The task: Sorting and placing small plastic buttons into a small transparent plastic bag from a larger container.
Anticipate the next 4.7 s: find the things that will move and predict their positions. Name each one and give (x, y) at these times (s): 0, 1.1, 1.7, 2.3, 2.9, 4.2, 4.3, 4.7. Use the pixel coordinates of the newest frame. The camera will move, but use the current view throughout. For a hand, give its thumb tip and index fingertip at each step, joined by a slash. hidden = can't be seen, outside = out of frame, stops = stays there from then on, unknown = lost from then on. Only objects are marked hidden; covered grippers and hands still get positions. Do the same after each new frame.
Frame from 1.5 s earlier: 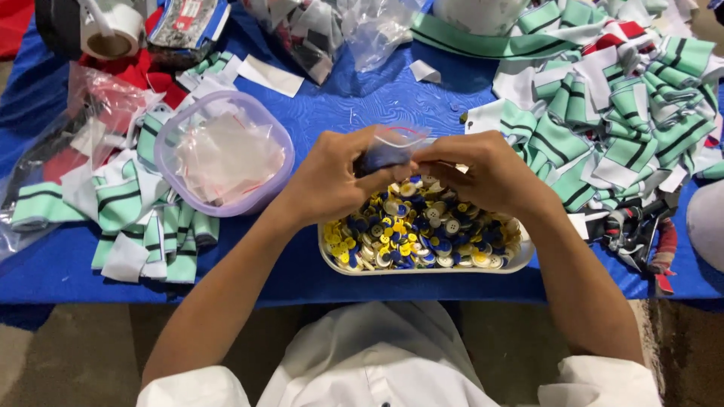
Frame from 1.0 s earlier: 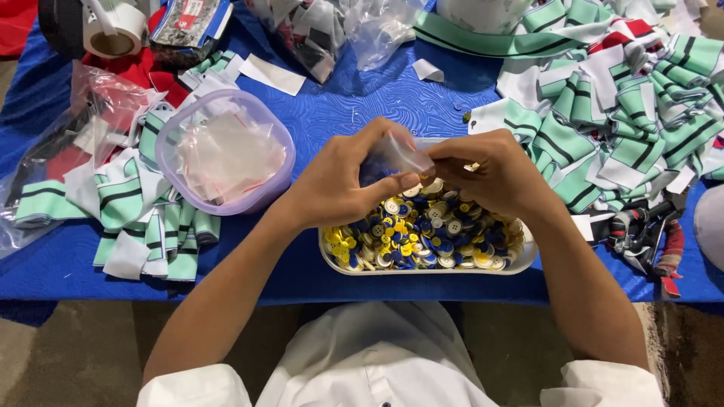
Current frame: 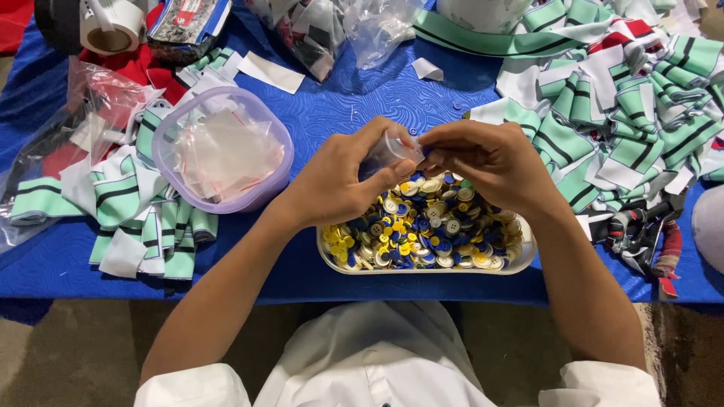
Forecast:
left hand: (412, 172)/(412, 150) (414, 178)/(411, 126) (412, 187)/(420, 146) (410, 182)/(407, 156) (405, 162)/(408, 149) (416, 178)/(410, 140) (416, 182)/(411, 148) (417, 177)/(406, 150)
right hand: (436, 159)/(420, 143) (419, 209)/(400, 187) (422, 180)/(407, 172) (431, 169)/(419, 159) (427, 157)/(414, 156) (438, 173)/(418, 167) (435, 181)/(417, 176) (428, 183)/(412, 175)

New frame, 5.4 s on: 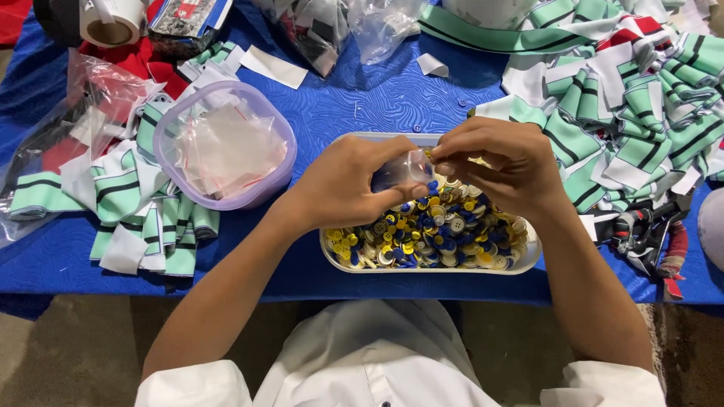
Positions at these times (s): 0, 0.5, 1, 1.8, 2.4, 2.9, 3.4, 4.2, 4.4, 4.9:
small clear zip bag: (403, 171) (397, 148) (396, 151) (405, 153) (407, 151) (409, 156) (401, 150) (394, 139) (398, 149) (406, 155)
left hand: (427, 189)/(426, 164) (421, 163)/(421, 144) (423, 183)/(417, 138) (410, 187)/(423, 141) (418, 183)/(423, 137) (419, 184)/(421, 153) (419, 173)/(409, 159) (413, 167)/(408, 139) (417, 170)/(409, 147) (416, 176)/(425, 141)
right hand: (441, 165)/(437, 156) (415, 193)/(408, 177) (421, 202)/(409, 183) (438, 164)/(424, 158) (440, 163)/(421, 152) (444, 157)/(423, 135) (441, 157)/(429, 146) (443, 154)/(425, 146) (440, 162)/(428, 147) (447, 151)/(432, 139)

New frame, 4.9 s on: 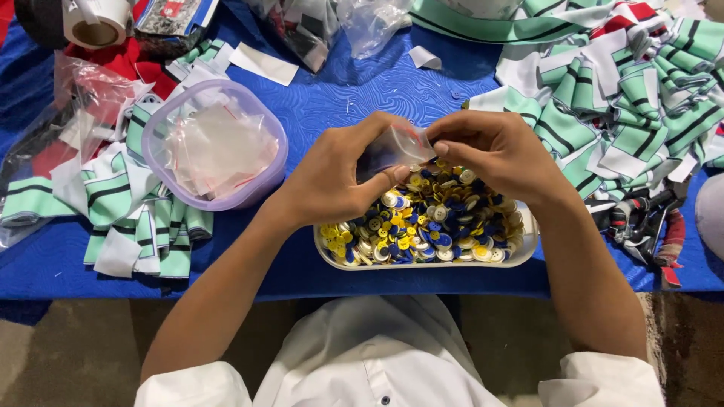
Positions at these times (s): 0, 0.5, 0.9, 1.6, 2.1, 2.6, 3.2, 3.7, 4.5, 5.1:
small clear zip bag: (398, 150) (395, 154) (396, 161) (397, 158) (396, 162) (466, 103) (441, 81) (397, 118) (406, 155) (400, 154)
left hand: (409, 172)/(417, 136) (416, 174)/(411, 153) (418, 178)/(408, 158) (418, 176)/(413, 154) (416, 179)/(408, 158) (472, 127)/(455, 102) (469, 109)/(453, 92) (411, 163)/(408, 96) (410, 179)/(420, 145) (410, 175)/(406, 157)
right hand: (441, 145)/(425, 133) (440, 159)/(420, 149) (444, 142)/(432, 142) (425, 167)/(416, 159) (418, 188)/(406, 177) (424, 176)/(424, 170) (437, 158)/(421, 146) (433, 161)/(409, 149) (441, 148)/(442, 130) (434, 157)/(432, 146)

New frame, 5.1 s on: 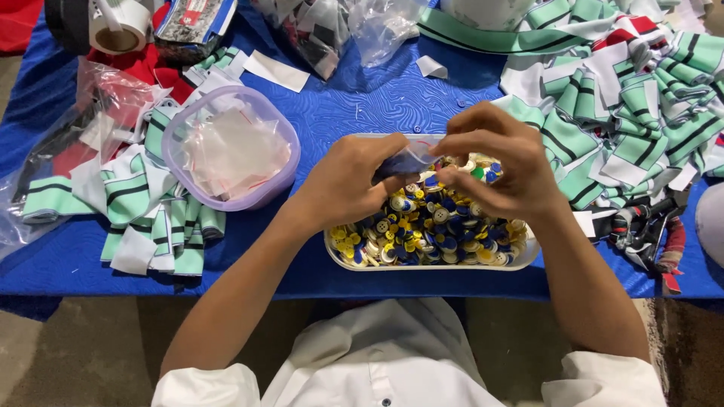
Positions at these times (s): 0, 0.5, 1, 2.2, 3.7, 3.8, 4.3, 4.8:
small clear zip bag: (407, 158) (407, 156) (404, 163) (405, 156) (394, 129) (399, 131) (391, 140) (394, 142)
pink button: hidden hidden hidden hidden (426, 156) (429, 152) (433, 143) hidden
left hand: (416, 179)/(413, 162) (420, 177)/(412, 162) (419, 173)/(421, 167) (423, 178)/(406, 168) (414, 150)/(420, 118) (415, 152)/(416, 115) (423, 163)/(412, 123) (418, 163)/(413, 136)
right hand: (440, 162)/(439, 151) (435, 159)/(429, 154) (435, 160)/(428, 163) (441, 154)/(431, 146) (428, 161)/(414, 152) (429, 157)/(415, 148) (454, 134)/(432, 131) (437, 169)/(419, 155)

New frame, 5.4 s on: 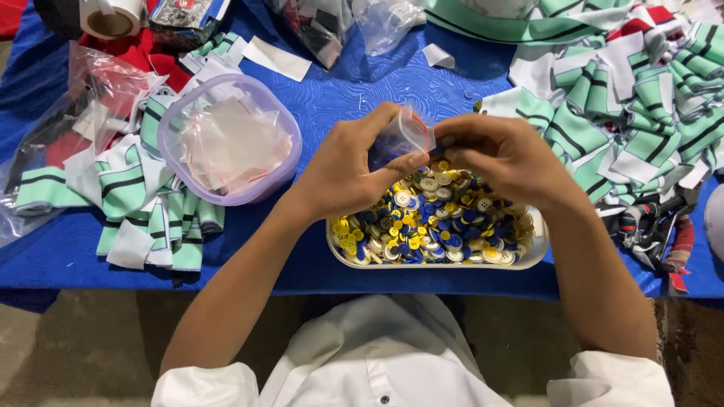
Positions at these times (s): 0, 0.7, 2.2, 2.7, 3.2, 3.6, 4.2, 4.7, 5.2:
small clear zip bag: (402, 138) (405, 142) (405, 156) (411, 148) (399, 112) (407, 130) (396, 120) (402, 131) (410, 150)
left hand: (426, 161)/(420, 132) (432, 171)/(428, 138) (430, 173)/(434, 145) (428, 181)/(427, 130) (426, 158)/(405, 87) (423, 166)/(424, 121) (422, 155)/(420, 123) (418, 161)/(423, 136) (426, 173)/(414, 162)
right hand: (454, 155)/(431, 130) (450, 158)/(426, 147) (457, 196)/(444, 186) (472, 381)/(458, 370) (465, 170)/(446, 177) (419, 228)/(395, 182) (434, 171)/(416, 162) (440, 153)/(424, 147) (440, 162)/(426, 159)

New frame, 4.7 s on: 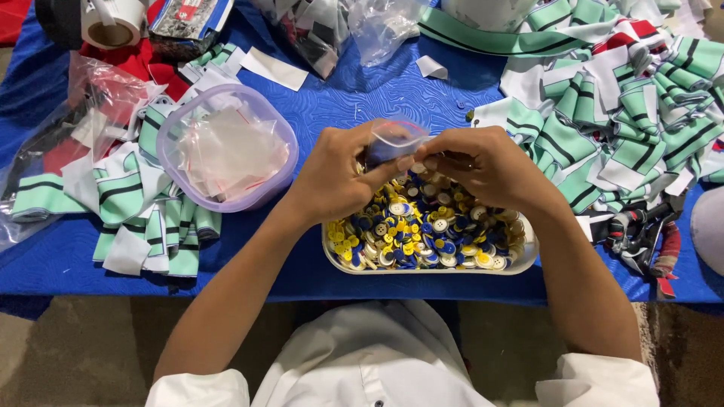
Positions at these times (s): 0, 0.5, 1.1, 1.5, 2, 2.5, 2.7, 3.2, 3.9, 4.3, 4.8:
small clear zip bag: (395, 141) (403, 160) (396, 143) (395, 155) (391, 150) (393, 151) (392, 151) (398, 158) (402, 164) (396, 130) (404, 135)
left hand: (410, 171)/(415, 147) (418, 183)/(406, 172) (416, 163)/(415, 132) (424, 178)/(416, 142) (416, 163)/(415, 147) (420, 166)/(417, 151) (420, 167)/(417, 152) (425, 179)/(415, 158) (428, 188)/(413, 161) (409, 165)/(413, 101) (417, 171)/(419, 114)
right hand: (432, 163)/(416, 157) (432, 171)/(418, 169) (428, 173)/(420, 167) (432, 167)/(416, 157) (432, 165)/(415, 156) (448, 137)/(430, 138) (442, 155)/(425, 142) (441, 156)/(431, 151) (448, 149)/(433, 138) (416, 213)/(397, 182) (424, 214)/(400, 196)

